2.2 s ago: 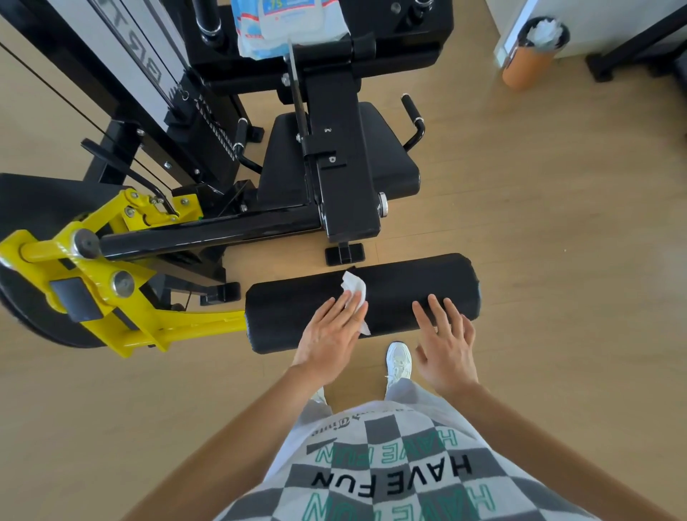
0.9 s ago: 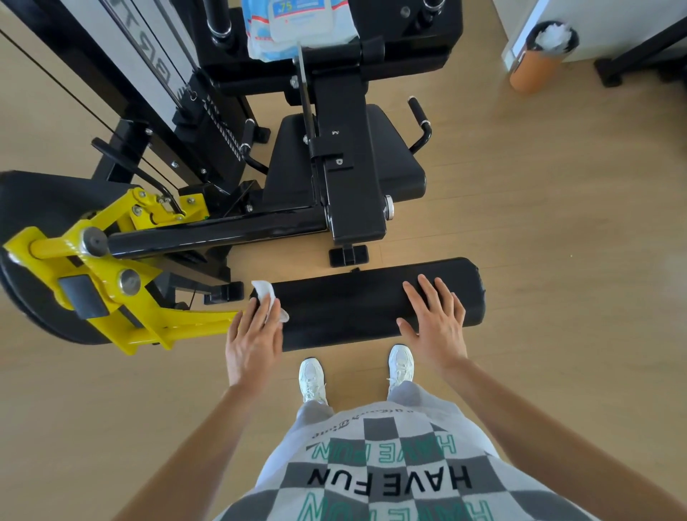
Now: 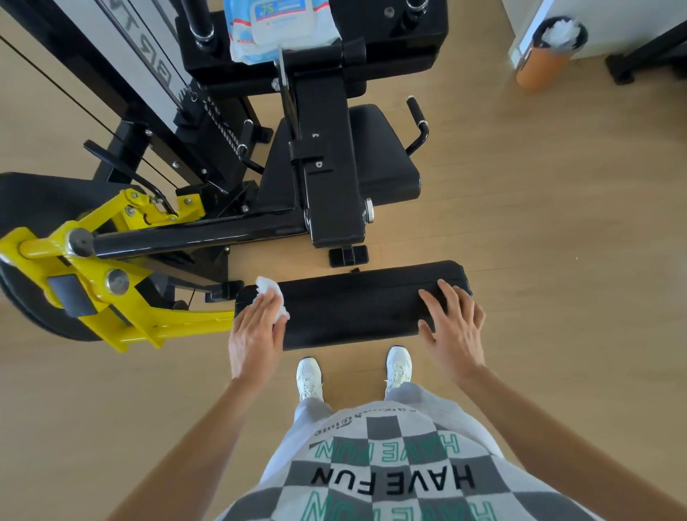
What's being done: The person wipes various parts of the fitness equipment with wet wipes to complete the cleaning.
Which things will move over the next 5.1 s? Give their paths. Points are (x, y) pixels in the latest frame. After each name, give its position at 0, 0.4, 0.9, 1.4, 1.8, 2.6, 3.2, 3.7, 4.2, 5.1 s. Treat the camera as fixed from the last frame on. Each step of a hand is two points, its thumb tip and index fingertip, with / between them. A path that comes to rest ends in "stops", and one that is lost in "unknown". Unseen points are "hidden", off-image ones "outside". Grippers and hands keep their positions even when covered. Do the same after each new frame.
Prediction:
white wet wipe: (270, 293) (280, 296) (371, 289) (383, 283) (399, 288) (434, 281) (417, 280) (370, 284) (259, 326) (225, 316)
left hand: (279, 317)/(277, 297) (291, 315)/(292, 308) (373, 320)/(377, 300) (392, 311)/(391, 295) (366, 321)/(359, 285) (364, 325)/(347, 291) (363, 323)/(348, 289) (318, 327)/(316, 307) (260, 336)/(251, 298) (228, 316)/(215, 338)
right hand: (425, 325)/(428, 294) (425, 318)/(437, 284) (446, 303)/(446, 276) (444, 286)/(445, 266) (408, 319)/(397, 290) (439, 328)/(420, 291) (408, 317)/(401, 285) (360, 313)/(350, 286) (263, 313)/(254, 314) (276, 346)/(263, 307)

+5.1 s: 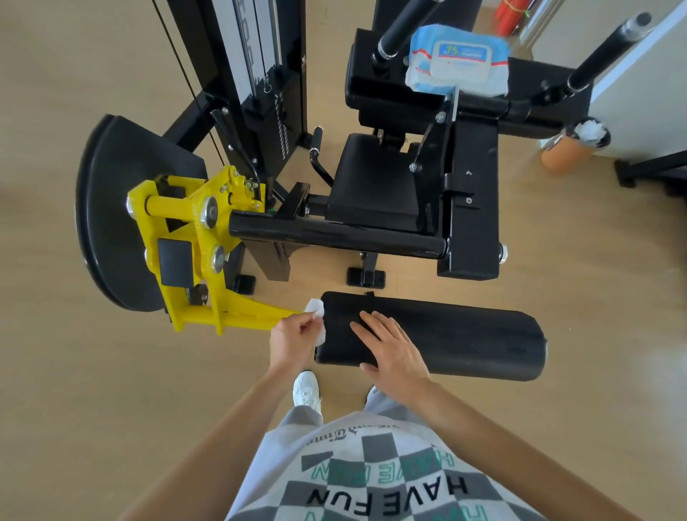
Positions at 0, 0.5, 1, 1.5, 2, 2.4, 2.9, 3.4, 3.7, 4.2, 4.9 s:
white wet wipe: (316, 319) (318, 320) (325, 313) (319, 330) (324, 320) (324, 325) (324, 344) (318, 308) (322, 321) (318, 302) (317, 350)
left hand: (315, 319)/(306, 340) (316, 322)/(308, 341) (325, 313)/(318, 326) (316, 333)/(298, 345) (319, 320)/(304, 331) (320, 315)/(314, 330) (316, 338)/(300, 351) (312, 303)/(308, 318) (318, 319)/(306, 339) (311, 300)/(306, 318) (309, 350)/(296, 361)
right hand: (360, 361)/(354, 318) (346, 334)/(354, 292) (344, 351)/(347, 296) (347, 341)/(350, 286) (350, 344)/(351, 290) (352, 340)/(353, 289) (352, 338)/(352, 290) (361, 330)/(367, 304) (364, 333)/(368, 304) (364, 303)/(365, 291) (364, 298)/(370, 296)

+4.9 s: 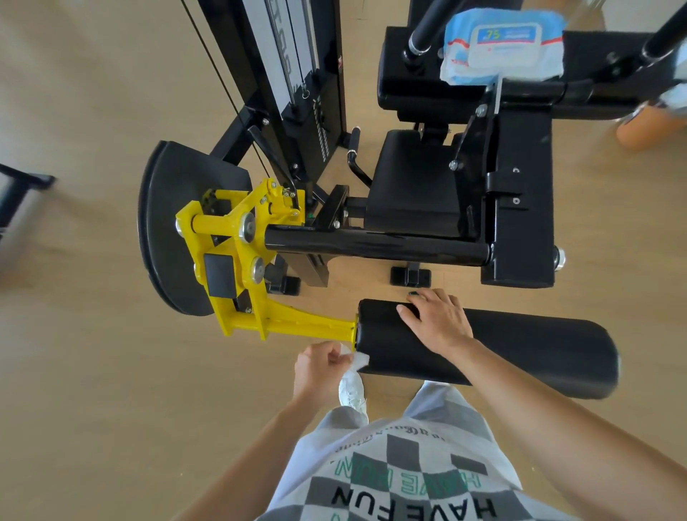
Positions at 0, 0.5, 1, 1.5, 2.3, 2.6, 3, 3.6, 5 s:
white wet wipe: (354, 359) (362, 333) (354, 326) (361, 346) (366, 343) (361, 354) (357, 326) (360, 346) (366, 310)
left hand: (346, 358)/(333, 369) (356, 332)/(346, 347) (348, 328)/(339, 342) (353, 344)/(343, 357) (361, 343)/(354, 352) (353, 364)/(351, 367) (353, 330)/(345, 332) (358, 361)/(351, 360) (361, 325)/(365, 313)
right hand: (402, 305)/(409, 302) (410, 346)/(415, 320) (410, 328)/(412, 306) (409, 323)/(411, 304) (408, 364)/(416, 324) (408, 340)/(414, 306) (405, 342)/(412, 313) (400, 327)/(405, 297) (411, 334)/(412, 300)

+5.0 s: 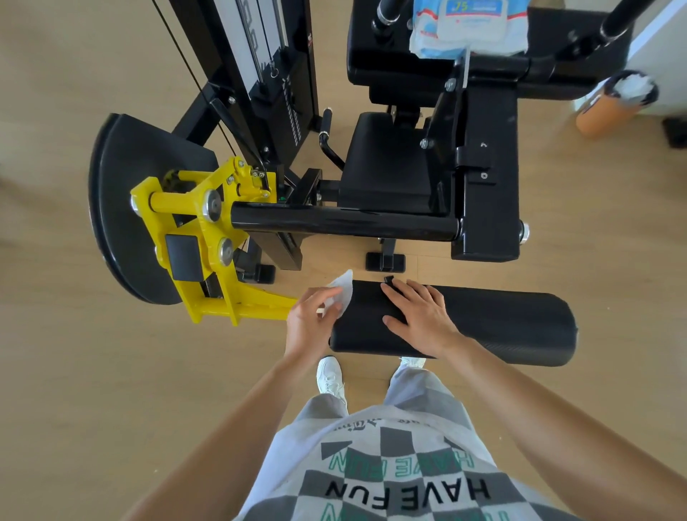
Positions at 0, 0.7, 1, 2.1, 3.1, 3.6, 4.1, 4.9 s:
white wet wipe: (340, 290) (332, 294) (332, 292) (322, 303) (330, 285) (326, 314) (330, 290) (402, 337)
left hand: (336, 306)/(339, 294) (336, 315)/(335, 300) (336, 313)/(335, 298) (325, 320)/(326, 309) (330, 295)/(328, 296) (331, 332)/(333, 333) (332, 306)/(330, 311) (402, 342)/(405, 340)
right hand: (386, 312)/(386, 280) (386, 292)/(387, 269) (374, 340)/(376, 299) (374, 330)/(378, 287) (372, 332)/(378, 289) (374, 315)/(376, 278) (386, 336)/(393, 295) (409, 338)/(404, 319)

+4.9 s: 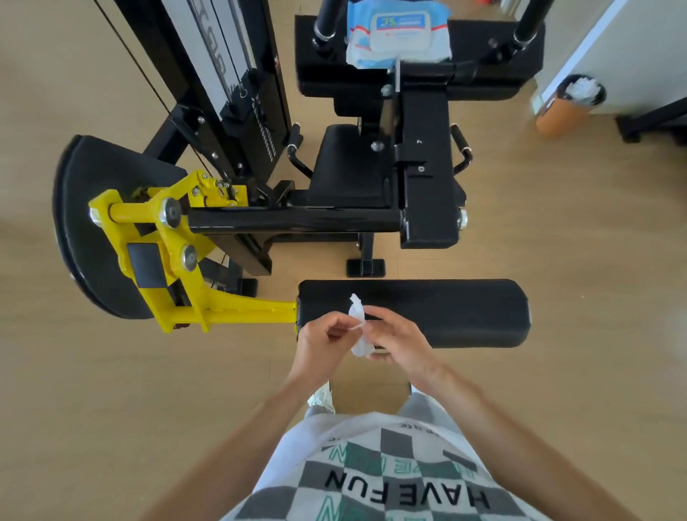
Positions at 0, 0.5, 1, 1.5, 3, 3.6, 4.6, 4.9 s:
white wet wipe: (359, 325) (518, 310) (520, 283) (535, 304) (537, 297) (535, 319) (521, 284) (534, 304)
left hand: (359, 331)/(361, 328) (462, 332)/(460, 307) (495, 328)/(477, 288) (499, 310)/(472, 278) (487, 310)/(478, 289) (490, 325)/(480, 288) (492, 307)/(477, 274) (492, 307)/(477, 276)
right hand: (364, 326)/(360, 309) (524, 308)/(527, 306) (528, 289)/(515, 283) (545, 305)/(534, 291) (543, 301)/(534, 290) (541, 319)/(534, 315) (530, 304)/(518, 291) (536, 319)/(533, 315)

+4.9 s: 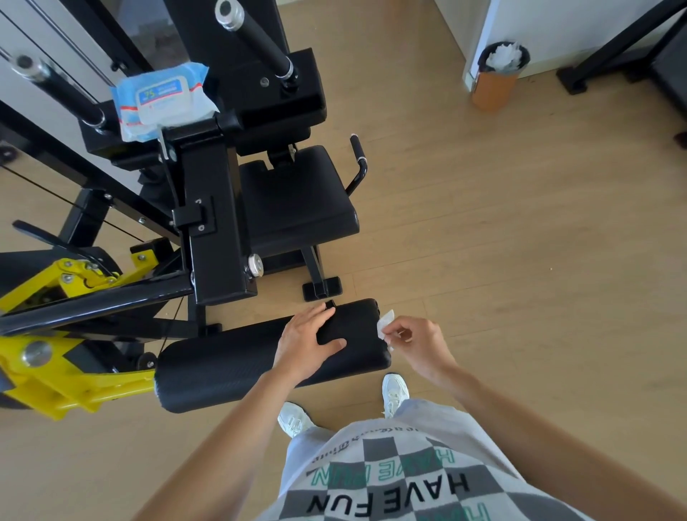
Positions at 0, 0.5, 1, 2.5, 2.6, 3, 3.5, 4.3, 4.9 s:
white wet wipe: (385, 323) (378, 315) (379, 309) (385, 316) (388, 329) (392, 323) (396, 333) (401, 324) (398, 343)
left hand: (343, 336)/(331, 304) (350, 363)/(330, 328) (343, 333)/(328, 305) (353, 361)/(336, 327) (353, 355)/(334, 323) (351, 336)/(333, 305) (348, 323)/(334, 299) (347, 327)/(339, 312) (360, 347)/(343, 313)
right hand: (390, 339)/(383, 336) (382, 328)/(377, 328) (386, 322)/(378, 320) (389, 336)/(391, 344) (393, 343)/(396, 354) (398, 330)/(389, 310) (403, 342)/(389, 323) (404, 332)/(396, 310) (404, 355)/(392, 336)

